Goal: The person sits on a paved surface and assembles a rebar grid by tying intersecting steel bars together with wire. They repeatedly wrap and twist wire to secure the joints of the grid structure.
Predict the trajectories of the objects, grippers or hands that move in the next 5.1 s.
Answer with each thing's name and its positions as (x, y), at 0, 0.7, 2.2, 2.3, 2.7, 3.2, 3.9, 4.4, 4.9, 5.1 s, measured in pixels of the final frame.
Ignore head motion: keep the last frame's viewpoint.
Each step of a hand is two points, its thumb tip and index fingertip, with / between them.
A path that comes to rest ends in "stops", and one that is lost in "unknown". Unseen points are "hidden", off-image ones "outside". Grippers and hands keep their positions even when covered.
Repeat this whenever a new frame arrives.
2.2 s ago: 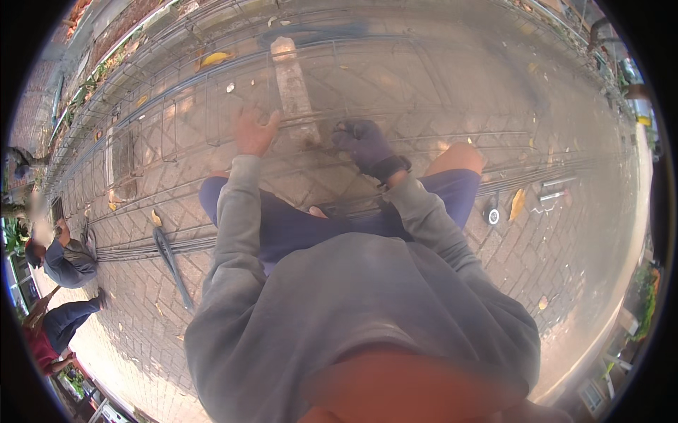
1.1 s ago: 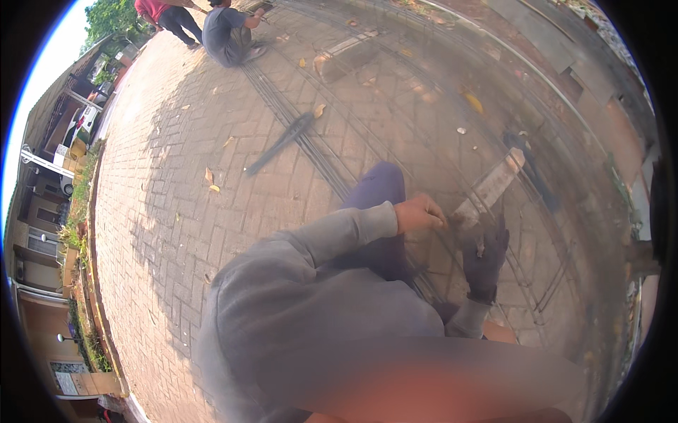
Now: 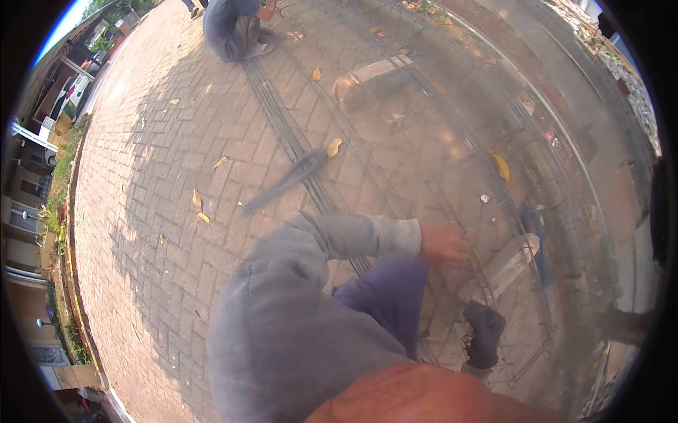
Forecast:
left hand: (451, 258)/(456, 257) (480, 282)/(480, 270) (474, 294)/(477, 291) (479, 293)/(485, 291) (487, 284)/(504, 272) (478, 278)/(490, 257) (483, 279)/(487, 270) (465, 274)/(471, 268) (473, 286)/(468, 280) (484, 283)/(477, 284)
right hand: (474, 308)/(468, 307) (488, 337)/(480, 341) (477, 292)/(474, 289) (472, 287)/(472, 286) (482, 287)/(477, 284) (484, 287)/(476, 283) (477, 287)/(472, 286) (474, 292)/(465, 294) (466, 293)/(459, 298) (463, 302)/(460, 300)

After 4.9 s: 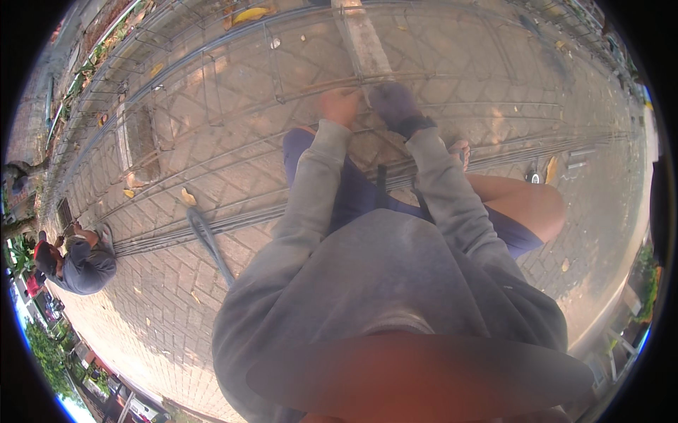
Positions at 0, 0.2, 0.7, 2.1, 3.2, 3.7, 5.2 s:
long-handled steel pincers: hidden hidden hidden hidden (404, 112) (398, 109) (425, 97)
left hand: (361, 91)/(354, 93) (362, 77)/(362, 84) (353, 51)/(362, 39) (351, 67)/(343, 67) (360, 84)/(369, 73) (357, 84)/(370, 73) (442, 100)/(446, 97)
right hand: (375, 94)/(379, 103) (377, 107)/(376, 108) (356, 91)/(359, 93) (480, 47)/(495, 53) (438, 158)/(432, 139) (428, 153)/(425, 125) (478, 101)/(474, 93)

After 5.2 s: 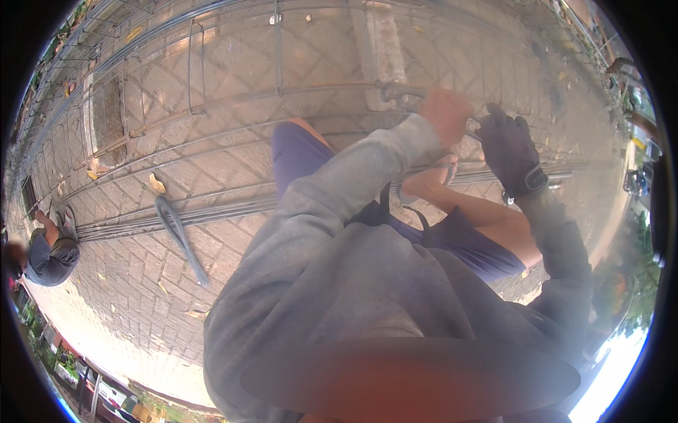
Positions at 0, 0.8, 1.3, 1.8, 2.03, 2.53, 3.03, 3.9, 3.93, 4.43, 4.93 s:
long-handled steel pincers: (436, 115) (413, 154) (405, 160) (407, 167) (397, 154) (404, 156) (402, 154) (404, 161) stops
left hand: (453, 122)/(457, 119) (405, 156)/(409, 153) (396, 159)/(404, 153) (364, 120)/(353, 100) (363, 110)/(361, 94) (358, 122)/(358, 104) (399, 136)/(404, 119) (400, 128)/(409, 115) (401, 127)/(408, 114) (406, 127)/(408, 112) (406, 121)/(402, 124)
right hand: (491, 135)/(489, 126) (417, 186)/(416, 188) (403, 186)/(409, 189) (425, 190)/(407, 209) (407, 193)/(394, 201) (409, 195)/(403, 192) (405, 191)/(398, 192) (412, 194)/(405, 200) (411, 193)/(405, 199) (411, 191)/(406, 198) (401, 194)/(399, 198)

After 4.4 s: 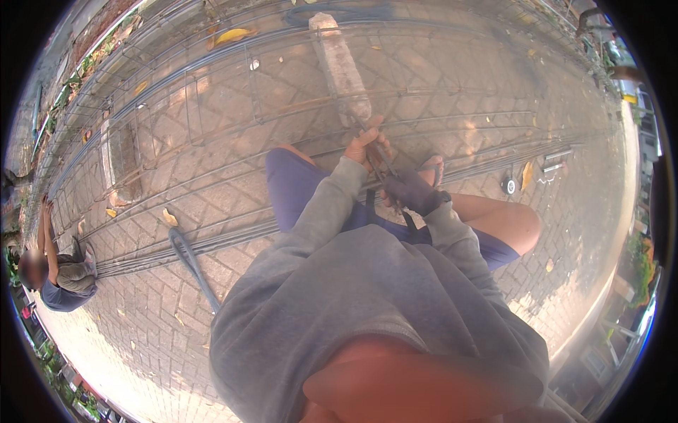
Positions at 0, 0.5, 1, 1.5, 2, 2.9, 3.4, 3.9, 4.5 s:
long-handled steel pincers: (379, 158) (379, 162) (359, 164) (362, 148) (347, 158) (370, 165) hidden hidden hidden
left hand: (374, 131)/(378, 121) (374, 126)/(371, 130) (355, 121)/(368, 119) (354, 120)/(361, 122) (325, 107)/(335, 103) (347, 131)/(346, 119) (345, 118)/(348, 114) (347, 122)/(345, 114) (354, 135)/(356, 132)
right hand: (386, 184)/(386, 194) (377, 189)/(379, 195) (359, 192)/(364, 195) (367, 173)/(371, 180) (371, 180)/(352, 190) (391, 178)/(381, 175) (367, 158)/(364, 144) (376, 151)/(384, 133) (390, 137)/(386, 132)

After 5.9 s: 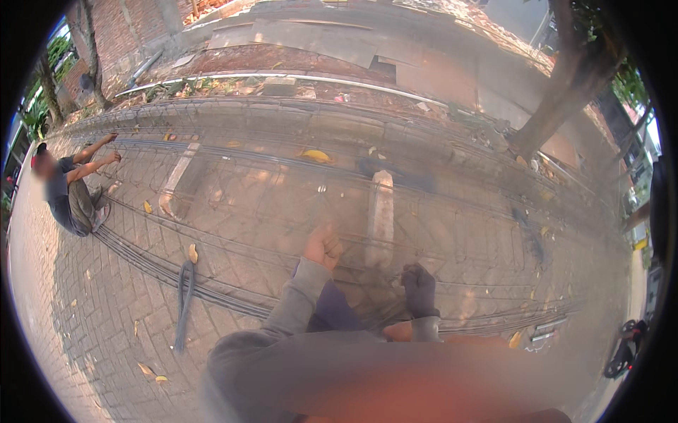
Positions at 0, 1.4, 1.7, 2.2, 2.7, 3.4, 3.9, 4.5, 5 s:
long rebar cage with stirrups: (355, 206) (362, 208) (362, 219) (349, 219) (347, 218) (357, 216) (363, 210) (360, 204) (375, 214)
left hand: (332, 226)/(333, 224) (324, 215)/(328, 228) (358, 204)/(358, 209) (379, 257)/(379, 253) (357, 243)/(356, 244) (351, 244)/(354, 244) (408, 247)/(402, 241) (415, 252)/(408, 247) (414, 286)/(416, 281)
right hand: (403, 274)/(403, 267) (364, 289)/(362, 295) (376, 279)/(371, 278) (379, 279)/(377, 278) (377, 279)/(376, 271) (381, 278)/(380, 273) (441, 293)/(441, 294) (421, 291)/(426, 290) (432, 288)/(431, 287)

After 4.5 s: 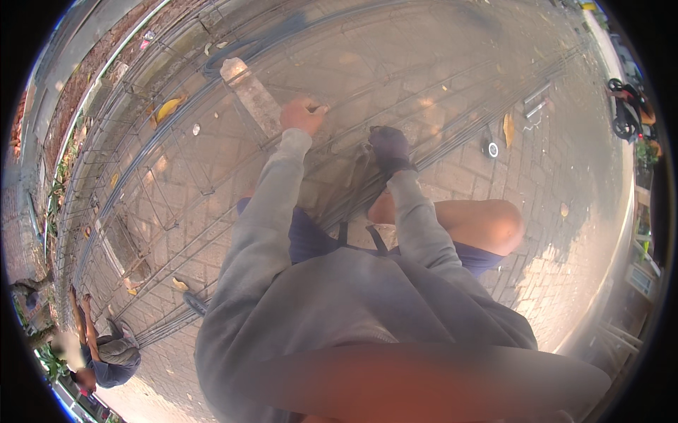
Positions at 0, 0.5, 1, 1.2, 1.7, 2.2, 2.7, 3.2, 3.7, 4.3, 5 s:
long rebar cage with stirrups: (231, 114) (241, 123) (243, 130) (246, 134) (241, 128) (234, 118) stops
left hand: (325, 109)/(316, 108) (349, 155)/(347, 145) (300, 161)/(306, 160) (272, 166)/(278, 155) (291, 180)/(300, 165) (320, 119)/(304, 108) (305, 117)/(300, 109) (305, 110)/(300, 114) (312, 112)/(309, 107) (328, 96)/(322, 95) (319, 105)/(308, 108)
right hand: (368, 139)/(373, 133) (369, 149)/(368, 146) (352, 154)/(351, 148) (342, 163)/(337, 153) (351, 172)/(352, 172) (369, 105)/(370, 104) (369, 109)/(369, 112) (327, 114)/(326, 117) (326, 112)/(324, 113) (330, 108)/(333, 113) (333, 101)/(334, 102)

